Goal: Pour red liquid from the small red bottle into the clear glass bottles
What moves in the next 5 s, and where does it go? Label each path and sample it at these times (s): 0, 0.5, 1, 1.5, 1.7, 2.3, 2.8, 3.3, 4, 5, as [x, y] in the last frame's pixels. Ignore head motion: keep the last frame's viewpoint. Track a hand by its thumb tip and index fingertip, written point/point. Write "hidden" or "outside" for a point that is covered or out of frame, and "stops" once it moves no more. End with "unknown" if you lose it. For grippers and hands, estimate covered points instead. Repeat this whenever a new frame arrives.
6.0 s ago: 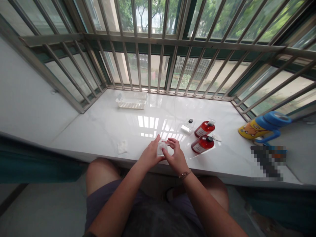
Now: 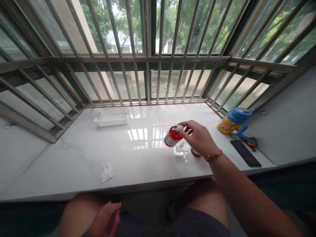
small red bottle: [173, 136] [169, 139] [189, 131] [168, 151] [158, 155] stops
square clear glass bottle: hidden hidden [171, 131] [147, 141] [140, 149] [140, 152] stops
white pump top: [180, 128] [173, 131] [202, 125] [173, 141] [161, 148] [157, 151] [157, 151] [157, 152] [158, 151] [163, 148]
small black cap: hidden hidden [173, 128] [148, 137] [140, 145] stops
left hand: [120, 209]/[125, 202] [151, 154]/[154, 149] [174, 137]/[173, 125] [150, 147]/[148, 135] [143, 156]/[139, 138] [162, 158]/[155, 148] [164, 160]/[155, 147] stops
right hand: [178, 131]/[178, 127] [172, 133]/[171, 129] [200, 126]/[200, 121] [173, 144]/[171, 138] [162, 151]/[159, 146] [156, 154]/[160, 145] [158, 160]/[163, 144] [161, 163]/[165, 143] [159, 163]/[167, 141] [161, 152]/[170, 137]

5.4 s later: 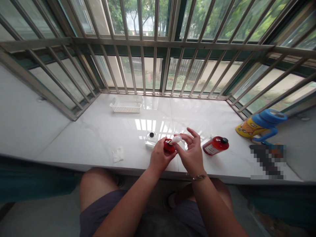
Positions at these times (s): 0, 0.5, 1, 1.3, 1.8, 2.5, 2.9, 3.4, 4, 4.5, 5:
small red bottle: [169, 147] [174, 141] stops
square clear glass bottle: [151, 140] [151, 140] [151, 140] [151, 140] [151, 140] [151, 140] [151, 140] [151, 140] [152, 140] [153, 153] [153, 153]
white pump top: [177, 140] [181, 146] [130, 151] [122, 145] [115, 150] stops
small black cap: [152, 135] [152, 135] [152, 135] [152, 135] [152, 135] [152, 135] [152, 135] [152, 135] [152, 136] [153, 149] [153, 149]
left hand: [175, 151]/[167, 138] [174, 158]/[160, 139] [119, 190]/[119, 187] [120, 186]/[120, 186] [121, 185]/[120, 185] [121, 185]/[120, 185] [122, 185]/[121, 186] [146, 171]/[148, 169] [157, 144]/[154, 132] [153, 153]/[152, 140] [152, 152]/[153, 141]
right hand: [174, 143]/[187, 130] [176, 152]/[194, 139] [125, 153]/[132, 142] [117, 149]/[123, 139] [122, 157]/[119, 150] [115, 163]/[112, 163] [131, 167]/[128, 166] [167, 151]/[167, 139] [163, 157]/[160, 150] [152, 151]/[152, 146] [153, 151]/[152, 147]

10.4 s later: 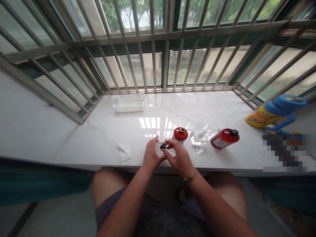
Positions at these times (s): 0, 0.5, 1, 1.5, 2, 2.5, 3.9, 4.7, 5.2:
small red bottle: [180, 136] [180, 136] [180, 136] [180, 136] [180, 136] [180, 136] [179, 136] [162, 163] [164, 165]
square clear glass bottle: [159, 149] [160, 148] [160, 148] [160, 148] [160, 148] [158, 150] [209, 160] [189, 159] [188, 159]
small black cap: [163, 147] [193, 153] [198, 151] [200, 151] stops
left hand: [165, 152]/[158, 136] [165, 152]/[159, 136] [165, 152]/[159, 136] [165, 151]/[159, 136] [165, 151]/[159, 137] [162, 157]/[158, 140] [188, 143]/[179, 129] [171, 175]/[164, 149] [172, 179]/[167, 151]
right hand: [165, 150]/[166, 142] [195, 152]/[196, 152] [201, 149]/[203, 149] [200, 154]/[198, 149] [205, 156]/[203, 153] [188, 169]/[184, 167] [203, 167]/[208, 154] [185, 169]/[193, 151] [183, 167]/[192, 151]

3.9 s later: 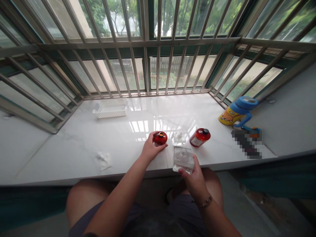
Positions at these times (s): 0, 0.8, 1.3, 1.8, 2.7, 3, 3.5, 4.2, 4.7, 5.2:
small red bottle: [159, 140] [139, 169] [141, 171] [144, 171] [145, 168] [145, 168] [145, 168] [146, 168] [147, 168] [134, 161]
square clear glass bottle: [183, 160] [167, 161] [165, 161] [165, 161] [166, 158] [166, 158] [166, 157] [166, 158] [165, 158] [168, 151]
left hand: [167, 146]/[159, 133] [147, 180]/[141, 154] [149, 184]/[143, 156] [151, 183]/[145, 155] [153, 181]/[147, 153] [153, 181]/[147, 154] [152, 180]/[147, 155] [154, 180]/[148, 155] [155, 180]/[148, 155] [142, 168]/[132, 150]
right hand: [178, 168]/[184, 154] [163, 172]/[171, 153] [161, 170]/[169, 153] [163, 168]/[169, 152] [167, 165]/[169, 151] [167, 165]/[169, 150] [167, 164]/[168, 150] [170, 164]/[168, 151] [170, 163]/[168, 151] [164, 159]/[173, 142]

